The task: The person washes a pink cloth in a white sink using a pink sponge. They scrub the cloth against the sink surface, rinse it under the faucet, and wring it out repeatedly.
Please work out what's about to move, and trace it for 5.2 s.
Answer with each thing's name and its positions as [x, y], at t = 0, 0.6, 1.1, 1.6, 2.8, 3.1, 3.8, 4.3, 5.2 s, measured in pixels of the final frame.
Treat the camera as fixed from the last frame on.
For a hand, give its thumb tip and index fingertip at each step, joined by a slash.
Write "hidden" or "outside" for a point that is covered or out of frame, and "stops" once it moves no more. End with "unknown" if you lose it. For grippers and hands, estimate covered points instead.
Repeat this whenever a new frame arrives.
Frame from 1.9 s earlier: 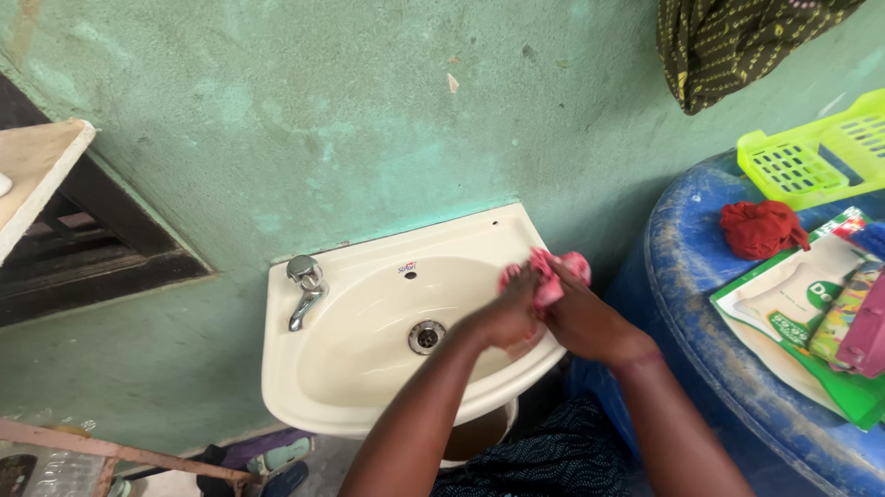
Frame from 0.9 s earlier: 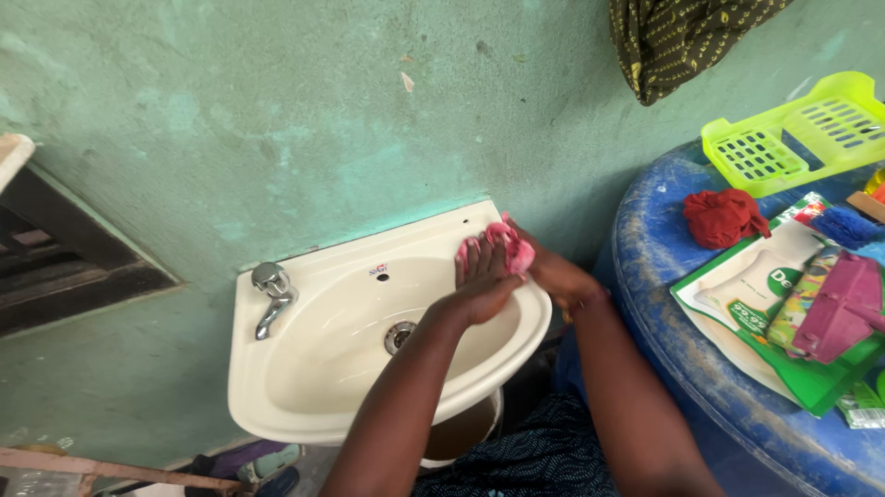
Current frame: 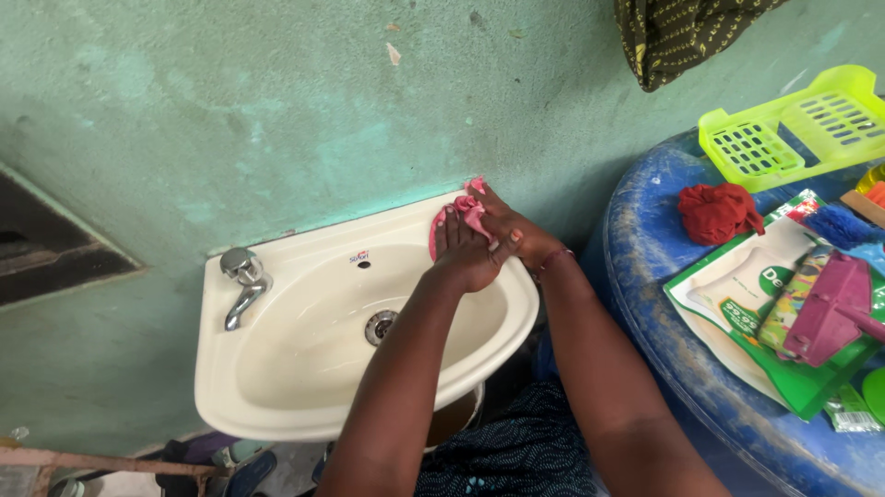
pink cloth: [467, 214] [517, 331] [504, 263] [509, 268] [431, 368] [471, 325] [271, 400] [314, 375] [318, 256]
left hand: [518, 241]/[483, 225] [537, 419]/[509, 338] [579, 297]/[511, 252] [553, 329]/[520, 268] [436, 396]/[426, 349] [492, 359]/[475, 329] [265, 427]/[256, 421] [305, 369]/[300, 360] [301, 282]/[304, 280]
right hand: [480, 232]/[464, 211] [526, 338]/[518, 300] [506, 279]/[495, 241] [515, 265]/[507, 234] [448, 383]/[448, 377] [482, 336]/[480, 316] [261, 469]/[275, 407] [325, 405]/[302, 398] [371, 255]/[344, 252]

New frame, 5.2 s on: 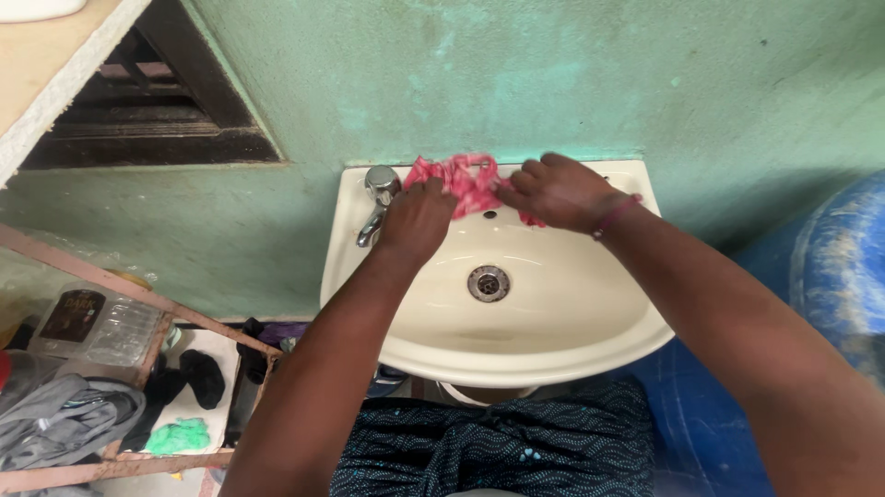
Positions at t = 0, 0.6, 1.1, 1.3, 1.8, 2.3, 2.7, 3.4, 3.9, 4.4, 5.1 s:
pink cloth: [467, 185] [490, 197] [527, 231] [563, 260] [541, 322] [385, 256] [411, 235] [446, 320] [447, 246] [491, 259] [496, 265]
left hand: [440, 207]/[443, 205] [465, 214]/[463, 204] [525, 251]/[520, 244] [572, 272]/[563, 264] [542, 330]/[518, 317] [389, 297]/[380, 282] [407, 264]/[394, 237] [440, 312]/[423, 308] [464, 278]/[461, 273] [478, 280]/[471, 269] [475, 273]/[468, 253]
right hand: [526, 199]/[499, 188] [524, 230]/[516, 222] [553, 249]/[557, 253] [593, 276]/[590, 278] [587, 328]/[551, 316] [418, 309]/[400, 294] [426, 268]/[415, 217] [468, 322]/[454, 316] [482, 274]/[460, 254] [527, 278]/[512, 265] [511, 295]/[482, 247]

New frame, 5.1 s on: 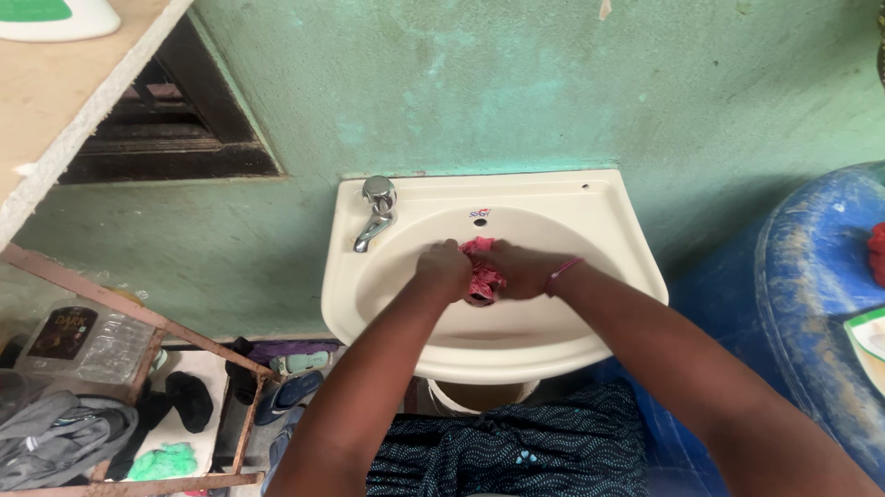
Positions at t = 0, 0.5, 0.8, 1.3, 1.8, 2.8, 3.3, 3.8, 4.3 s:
pink cloth: [481, 273] [480, 285] [486, 305] [415, 313] [372, 249] [362, 310] [454, 367] [363, 342] [375, 337]
left hand: [462, 282]/[455, 264] [462, 310]/[457, 290] [462, 319]/[461, 306] [391, 285]/[388, 285] [344, 268]/[336, 245] [342, 333]/[340, 307] [447, 388]/[437, 337] [347, 364]/[346, 326] [399, 377]/[390, 332]
right hand: [496, 299]/[468, 256] [496, 289]/[466, 258] [509, 305]/[480, 290] [423, 320]/[409, 290] [386, 238]/[381, 222] [385, 318]/[380, 294] [461, 386]/[460, 358] [391, 374]/[383, 325] [414, 380]/[398, 353]

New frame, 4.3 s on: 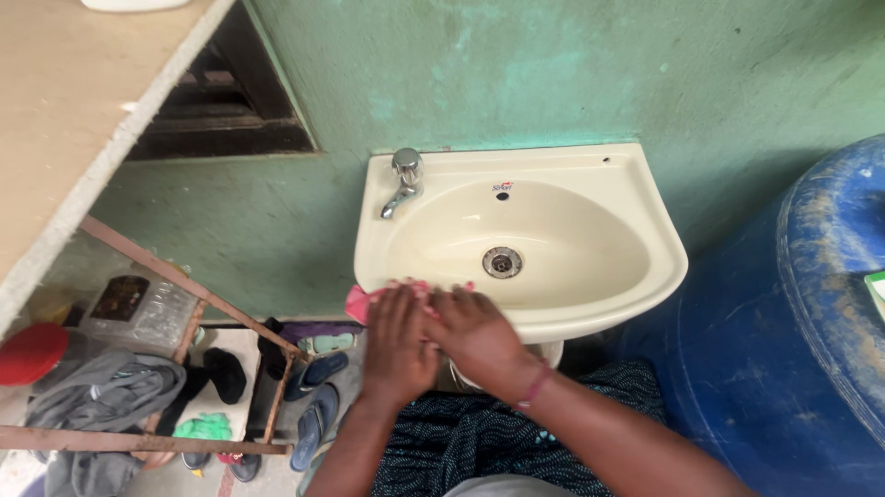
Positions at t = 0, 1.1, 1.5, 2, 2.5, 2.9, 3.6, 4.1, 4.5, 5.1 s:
pink cloth: [408, 295] [388, 282] [481, 324] [587, 306] [513, 317] [400, 282] [629, 288] [554, 316] [409, 293] [582, 309]
left hand: [429, 336]/[421, 293] [382, 314]/[386, 279] [513, 350]/[481, 294] [563, 308]/[546, 299] [496, 324]/[506, 301] [392, 283]/[403, 269] [630, 321]/[615, 306] [553, 355]/[535, 306] [400, 329]/[393, 291] [586, 362]/[600, 320]
right hand: [444, 334]/[430, 307] [409, 320]/[401, 291] [494, 354]/[484, 317] [627, 307]/[631, 284] [522, 335]/[518, 297] [380, 322]/[410, 273] [642, 290]/[630, 282] [565, 322]/[569, 298] [423, 328]/[412, 295] [606, 348]/[607, 338]

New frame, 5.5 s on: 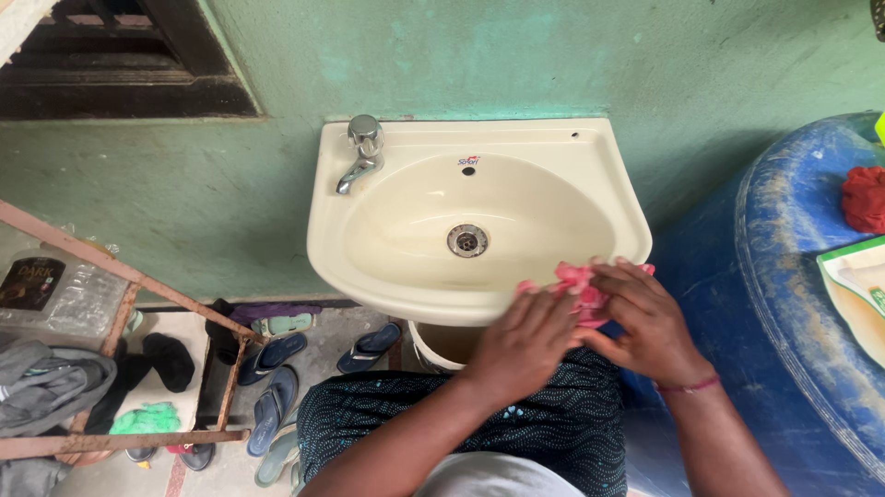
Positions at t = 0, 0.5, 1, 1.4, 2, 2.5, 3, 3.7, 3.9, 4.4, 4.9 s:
pink cloth: [582, 291] [455, 325] [359, 288] [432, 316] [423, 305] [317, 277] [432, 314] [342, 271] [390, 296] [527, 301] [438, 295]
left hand: [570, 344]/[571, 302] [441, 339]/[435, 336] [307, 281]/[295, 252] [462, 357]/[419, 288] [427, 325]/[419, 274] [288, 241]/[294, 219] [448, 330]/[424, 289] [322, 255]/[324, 243] [364, 272]/[359, 255] [507, 267]/[483, 299] [418, 254]/[397, 254]
right hand: [577, 331]/[599, 309] [460, 334]/[454, 284] [330, 304]/[332, 250] [438, 352]/[408, 279] [445, 333]/[447, 276] [315, 313]/[298, 242] [484, 349]/[449, 329] [338, 264]/[345, 245] [385, 284]/[387, 277] [534, 286]/[529, 279] [464, 293]/[463, 279]

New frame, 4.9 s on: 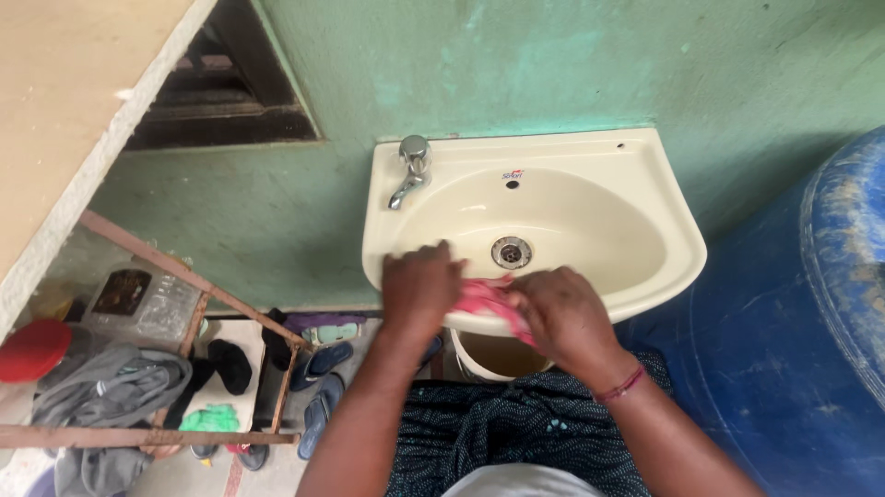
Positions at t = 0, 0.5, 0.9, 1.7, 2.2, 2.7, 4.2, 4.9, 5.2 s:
pink cloth: [485, 300] [386, 264] [484, 303] [565, 314] [383, 294] [357, 241] [390, 231] [395, 228] [410, 252]
left hand: [466, 260]/[445, 260] [384, 274]/[378, 251] [492, 350]/[473, 293] [541, 342]/[559, 321] [400, 331]/[376, 304] [364, 287]/[349, 252] [388, 245]/[387, 212] [390, 222]/[380, 170] [399, 275]/[396, 235]
right hand: [512, 298]/[510, 285] [392, 295]/[392, 250] [502, 337]/[493, 295] [568, 324]/[562, 294] [409, 322]/[387, 274] [345, 294]/[339, 263] [391, 318]/[406, 248] [375, 305]/[406, 233] [416, 367]/[424, 275]

